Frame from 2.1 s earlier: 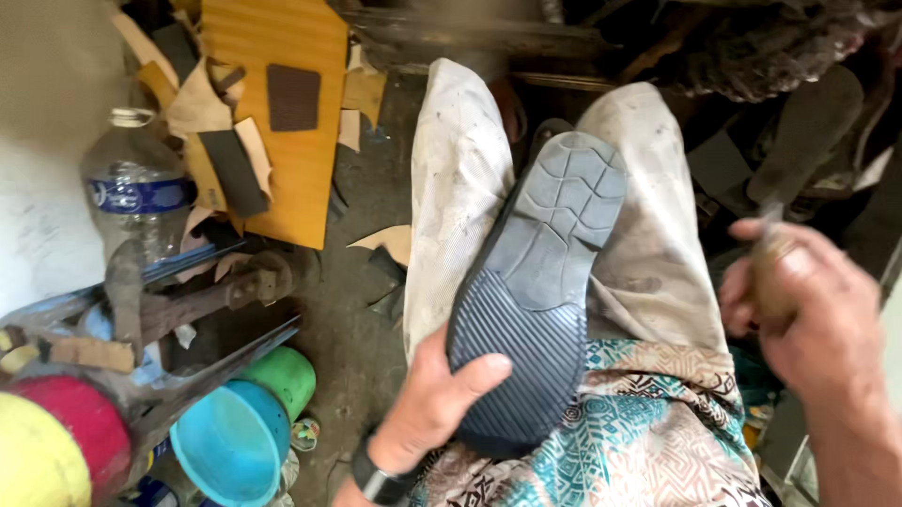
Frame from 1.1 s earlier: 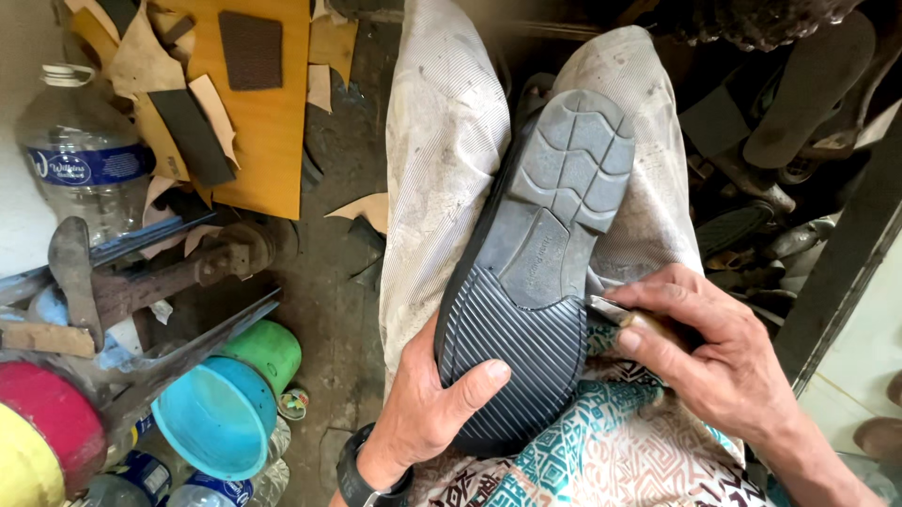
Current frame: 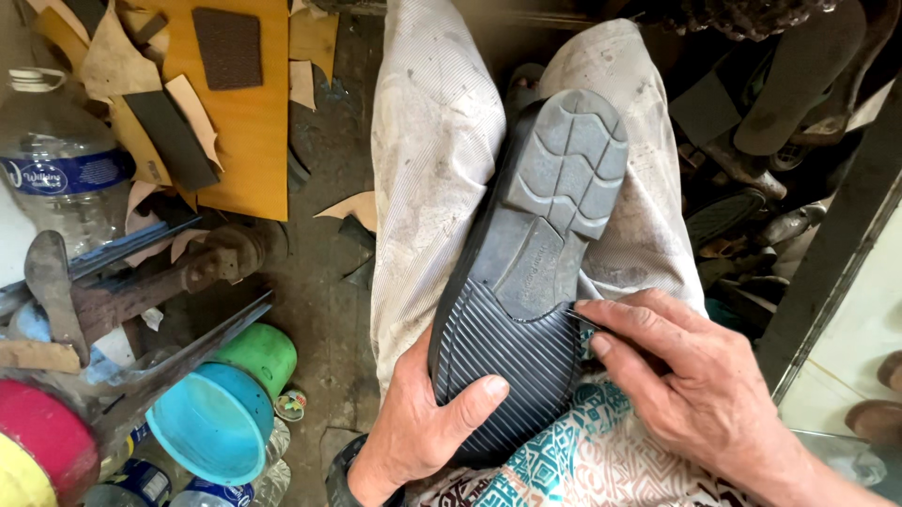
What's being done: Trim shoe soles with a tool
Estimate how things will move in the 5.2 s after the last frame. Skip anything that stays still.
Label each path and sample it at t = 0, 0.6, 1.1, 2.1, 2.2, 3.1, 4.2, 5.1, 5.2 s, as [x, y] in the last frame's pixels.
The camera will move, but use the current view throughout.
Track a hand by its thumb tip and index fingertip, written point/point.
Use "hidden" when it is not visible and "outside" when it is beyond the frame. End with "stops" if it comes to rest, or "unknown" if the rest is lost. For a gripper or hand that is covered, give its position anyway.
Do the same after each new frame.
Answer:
black shoe with ribbed sole: [528, 279] [536, 262] [535, 259] [533, 256] [534, 256] [536, 262] [538, 266] [528, 280] [508, 300]
wooden-handled trimming tool: [617, 338] [606, 324] [594, 321] [592, 318] [593, 318] [601, 337] [670, 318] [746, 109] [708, 175]
left hand: [498, 378]/[495, 314] [502, 342]/[501, 347] [492, 334]/[472, 358] [492, 330]/[488, 349] [494, 331]/[484, 350] [497, 341]/[481, 359] [501, 348]/[488, 356] [481, 366]/[495, 331] [446, 364]/[480, 322]
right hand: [599, 345]/[581, 306] [598, 337]/[572, 302] [585, 330]/[562, 299] [574, 325]/[563, 304] [574, 325]/[563, 305] [573, 329]/[584, 318] [597, 329]/[623, 296] [699, 138]/[745, 76] [697, 187]/[711, 136]

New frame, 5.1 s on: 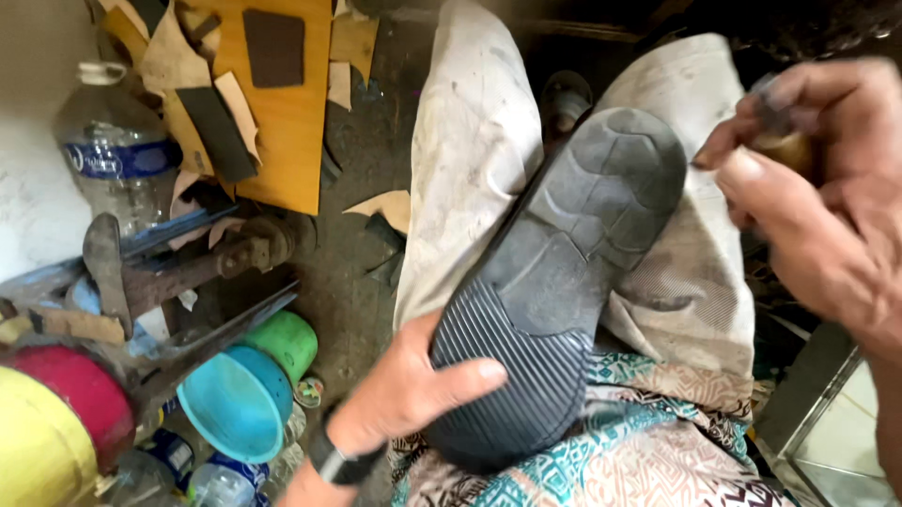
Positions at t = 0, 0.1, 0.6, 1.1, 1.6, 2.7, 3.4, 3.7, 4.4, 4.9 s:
black shoe with ribbed sole: [550, 289] [529, 306] [486, 315] [492, 292] [496, 279] [503, 273] [501, 270] [501, 265] [502, 258] [506, 269]
wooden-handled trimming tool: [779, 134] [737, 196] [597, 355] [565, 349] [562, 329] [558, 329] [552, 326] [549, 319] [543, 311] [548, 328]
left hand: [499, 368]/[514, 336] [466, 363]/[500, 326] [433, 354]/[454, 320] [366, 336]/[358, 288] [379, 299]/[366, 262] [386, 264]/[386, 248] [387, 256]/[385, 247] [389, 251]/[381, 241] [388, 246]/[375, 233] [450, 306]/[374, 223]
right hand: [729, 160]/[781, 101] [725, 208]/[742, 158] [587, 374]/[576, 333] [554, 362]/[542, 327] [551, 337]/[542, 302] [547, 337]/[534, 303] [540, 331]/[527, 300] [537, 320]/[526, 295] [527, 306]/[520, 289] [532, 332]/[526, 301]

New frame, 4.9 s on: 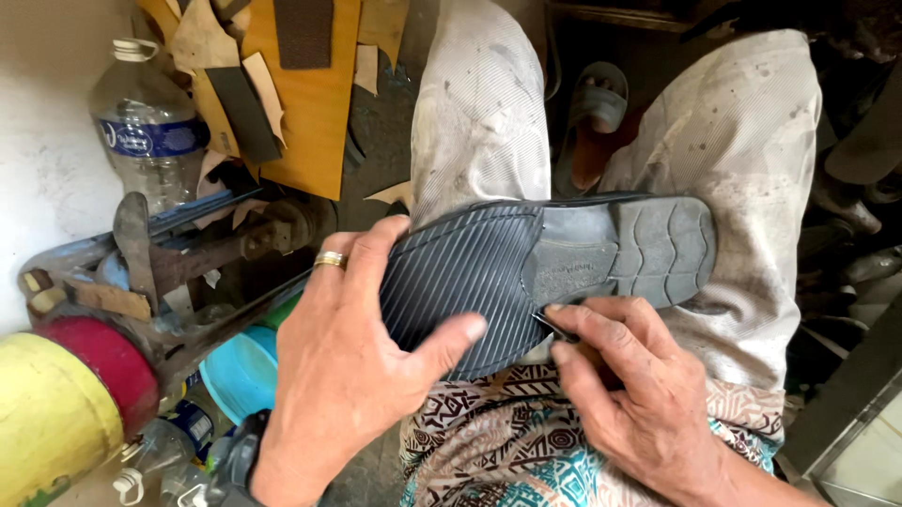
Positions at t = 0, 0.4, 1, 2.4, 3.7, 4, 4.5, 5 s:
black shoe with ribbed sole: [536, 277] [544, 270] [546, 264] [545, 260] [593, 342] [588, 336] [575, 327] [581, 321]
wooden-handled trimming tool: [578, 342] [565, 333] [559, 322] [553, 309] [634, 395] [625, 387] [603, 377] [590, 379]
left hand: [475, 313]/[399, 221] [477, 304]/[412, 229] [476, 296]/[415, 218] [481, 290]/[415, 224] [572, 420]/[556, 340] [573, 389]/[565, 347] [560, 377]/[555, 359] [563, 375]/[555, 364]
right hand: [559, 345]/[556, 312] [549, 334]/[545, 304] [542, 321]/[544, 294] [530, 309]/[545, 287] [616, 406]/[601, 364] [605, 395]/[589, 358] [588, 385]/[576, 353] [574, 387]/[574, 348]

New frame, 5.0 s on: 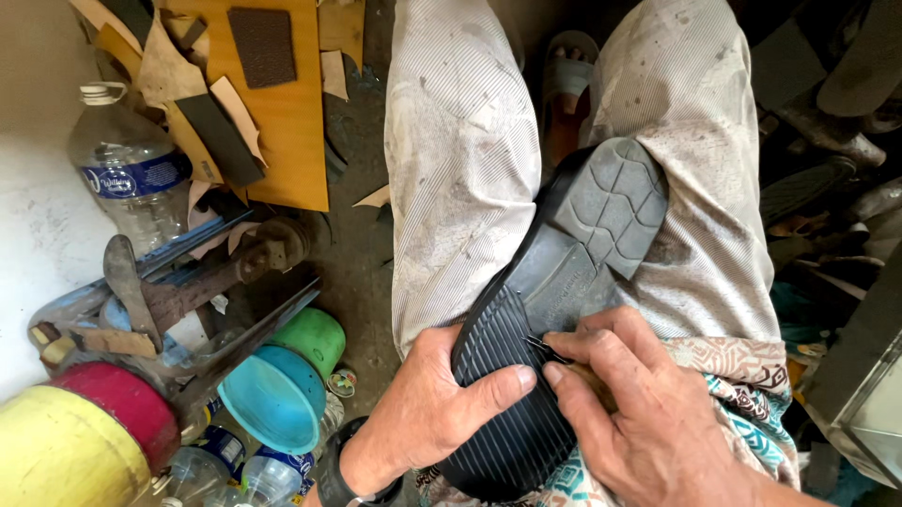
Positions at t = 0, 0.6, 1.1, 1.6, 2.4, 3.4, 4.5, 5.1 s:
black shoe with ribbed sole: [547, 310] [549, 301] [557, 299] [557, 296] [553, 290] [559, 277] [555, 262] [550, 255]
wooden-handled trimming tool: [571, 366] [570, 361] [590, 372] [584, 360] [573, 349] [576, 336] [561, 323] [555, 304]
left hand: [530, 370]/[529, 356] [535, 364]/[525, 357] [545, 370]/[537, 360] [541, 364]/[530, 356] [543, 364]/[524, 362] [560, 355]/[540, 363] stops
right hand: [555, 376]/[552, 336] [554, 371]/[557, 329] [568, 370]/[567, 331] [559, 361]/[560, 325] [554, 346]/[560, 317] [557, 329]/[558, 304] [541, 317]/[544, 289] [542, 303]/[536, 283]

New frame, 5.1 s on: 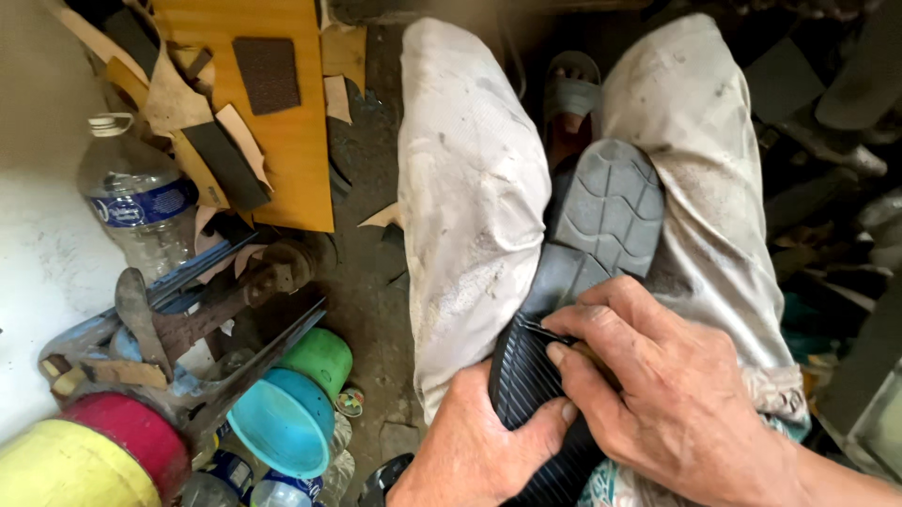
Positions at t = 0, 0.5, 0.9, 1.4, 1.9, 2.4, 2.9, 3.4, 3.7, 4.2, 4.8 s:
black shoe with ribbed sole: [567, 293] [561, 288] [562, 287] [585, 322] [582, 336] [579, 356] [517, 344] [525, 350] [525, 351] [524, 366] [429, 379]
wooden-handled trimming tool: [575, 346] [567, 334] [576, 334] [663, 294] [755, 300] [754, 307] [730, 268] [727, 269] [726, 282] [711, 278] [678, 412]
left hand: [575, 398]/[556, 383] [569, 401]/[550, 373] [573, 398]/[569, 355] [585, 403]/[557, 345] [577, 421]/[557, 371] [528, 418]/[545, 394] [442, 366]/[389, 355] [374, 454]/[418, 393] [375, 481]/[404, 392] outside/[403, 410] [325, 456]/[292, 353]
right hand: [562, 345]/[556, 325] [551, 339]/[544, 315] [557, 340]/[549, 316] [657, 296]/[652, 283] [767, 258]/[737, 245] [753, 243]/[747, 269] [675, 281]/[694, 200] [669, 280]/[696, 208] [682, 250]/[691, 211] [675, 241]/[677, 200] [634, 451]/[640, 394]

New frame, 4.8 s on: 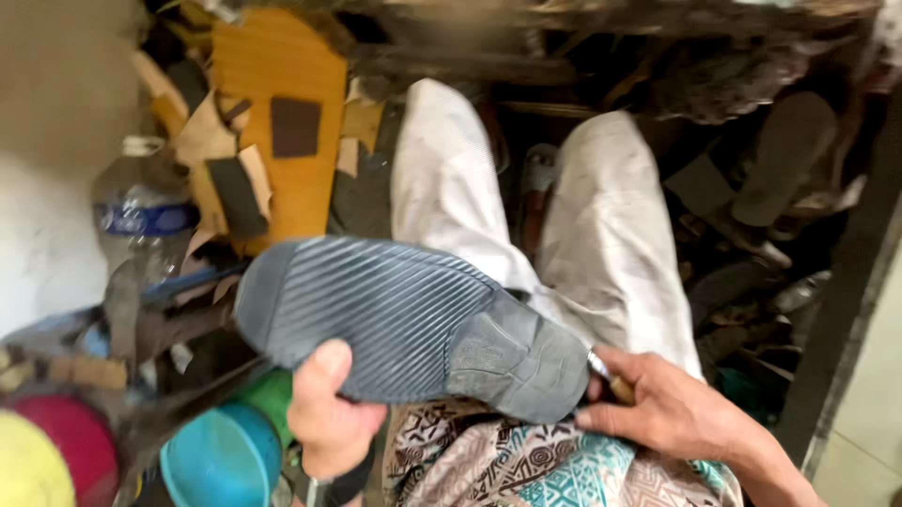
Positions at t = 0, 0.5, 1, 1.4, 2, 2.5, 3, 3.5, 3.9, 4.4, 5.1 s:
black shoe with ribbed sole: [416, 327] [626, 259] [692, 235] [642, 197] [683, 198] [649, 239] [671, 252] [683, 254] [687, 246] [687, 238] [696, 233]
wooden-handled trimming tool: [615, 382] [687, 346] [778, 301] [763, 319] [729, 332] [751, 268] [744, 283] [746, 279] [752, 272] [759, 253] [760, 270]
left hand: [331, 352]/[316, 276] [624, 191]/[624, 140] [698, 229]/[702, 135] [765, 281]/[754, 264] [811, 194]/[775, 224] [673, 145]/[628, 74] [696, 189]/[673, 110] [708, 191]/[693, 107] [705, 184]/[695, 97] [702, 186]/[693, 96] [711, 180]/[697, 95]
right hand: [579, 414]/[586, 372] [780, 307]/[748, 284] [727, 304]/[836, 212] [705, 319]/[798, 232] [699, 335]/[723, 300] [740, 277]/[740, 235] [729, 283]/[736, 243] [733, 276]/[738, 241] [735, 256]/[740, 230] [743, 237]/[749, 213] [742, 255]/[751, 227]

